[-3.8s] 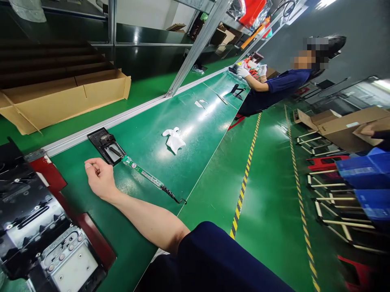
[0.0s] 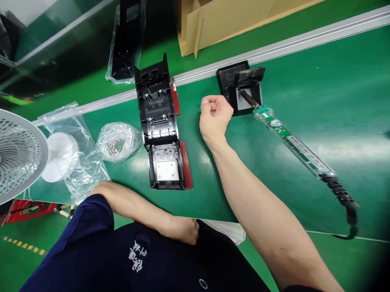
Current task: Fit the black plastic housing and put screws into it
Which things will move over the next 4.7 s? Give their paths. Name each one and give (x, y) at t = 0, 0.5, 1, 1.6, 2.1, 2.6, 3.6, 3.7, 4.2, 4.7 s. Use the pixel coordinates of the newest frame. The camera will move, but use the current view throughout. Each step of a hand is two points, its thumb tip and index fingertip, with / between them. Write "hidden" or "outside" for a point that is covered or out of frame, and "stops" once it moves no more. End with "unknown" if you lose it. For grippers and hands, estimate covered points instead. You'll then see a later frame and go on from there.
black plastic housing: (158, 126) (158, 126) (158, 126) (158, 126) (158, 126) (158, 126) (158, 126) (158, 126) (167, 131) (124, 67)
black plastic housing: (127, 41) (127, 41) (127, 41) (127, 41) (127, 41) (127, 41) (146, 24) (146, 24) (152, 10) (152, 10)
empty clear plastic bag: (76, 150) (76, 150) (80, 113) (96, 52) (117, 8) stops
left hand: (190, 231)/(186, 229) (111, 172)/(106, 161) (80, 124)/(83, 123) (110, 71)/(99, 64) (144, 115)/(149, 108) (164, 111)/(164, 108) (132, 54)/(132, 42) (130, 49)/(131, 39) (167, 119)/(168, 116) (126, 49)/(126, 51)
right hand: (207, 97)/(200, 101) (205, 99)/(201, 98) (210, 95)/(203, 100) (215, 93)/(204, 100) (212, 94)/(201, 100) stops

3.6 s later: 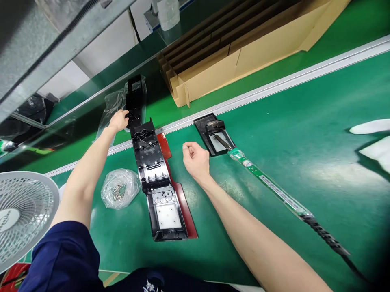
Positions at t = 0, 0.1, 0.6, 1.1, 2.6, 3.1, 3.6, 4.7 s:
black plastic housing: (154, 177) (154, 177) (155, 178) (118, 134) (114, 112) stops
black plastic housing: (135, 101) (135, 101) (135, 101) (135, 101) (143, 99) (139, 102) (111, 125) outside
left hand: (127, 118)/(127, 110) (125, 115)/(126, 109) (155, 166)/(156, 162) (120, 122)/(121, 122) (147, 108)/(146, 106) (136, 98)/(137, 99) (103, 119)/(97, 123) outside
right hand: (185, 145)/(181, 148) (185, 145)/(181, 148) (184, 146)/(182, 149) (184, 145)/(182, 149) (188, 144)/(184, 149) (186, 145)/(182, 149) (181, 146)/(178, 147) (172, 188)/(166, 179)

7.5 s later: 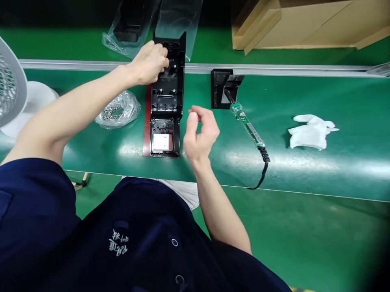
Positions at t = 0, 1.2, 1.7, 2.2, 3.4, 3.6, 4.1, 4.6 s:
empty clear plastic bag: (180, 20) hidden hidden (94, 99) stops
small metal screw: hidden hidden hidden hidden hidden hidden (131, 125) (171, 142)
left hand: (158, 71)/(160, 69) (155, 136)/(159, 125) (155, 153)/(161, 147) (178, 210)/(176, 209) (113, 116)/(112, 119) (113, 115)/(111, 119) (129, 129)/(134, 122) (156, 142)/(158, 136)

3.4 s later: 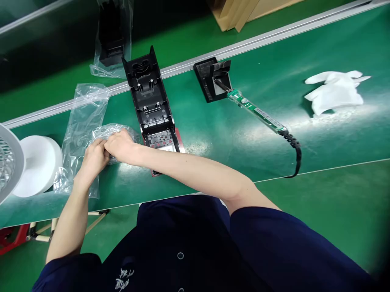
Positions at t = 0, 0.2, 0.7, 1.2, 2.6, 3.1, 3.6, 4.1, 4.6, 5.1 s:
small metal screw: hidden hidden (125, 156) (173, 163) (177, 141) (168, 133) (167, 135) (169, 132) stops
small metal screw: hidden hidden hidden (156, 167) (145, 166) (136, 166) (138, 167) (142, 166) (151, 145) (156, 134)
left hand: (107, 147)/(107, 151) (107, 147)/(106, 151) (125, 160)/(127, 154) (156, 169)/(156, 163) (144, 167)/(145, 162) (137, 169)/(136, 162) (139, 169)/(138, 162) (142, 167)/(142, 163) (149, 147)/(150, 145) (155, 133)/(154, 135)

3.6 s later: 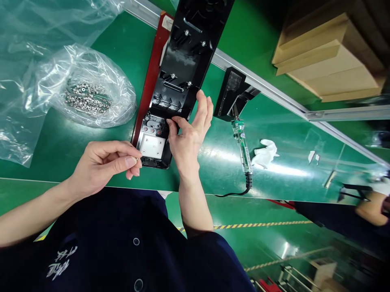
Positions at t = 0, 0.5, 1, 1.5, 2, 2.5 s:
small metal screw: (139, 158) (142, 158) (161, 129) (166, 114) (166, 116) (162, 112)
left hand: (135, 159)/(145, 155) (139, 157)/(147, 156) (155, 131)/(161, 131) (168, 113)/(163, 114) (163, 119)/(166, 117) (154, 121)/(160, 114)
right hand: (174, 117)/(172, 120) (182, 131)/(183, 127) (218, 115)/(211, 111) (208, 105)/(203, 108) (209, 106)/(203, 108) (212, 106)/(202, 107)

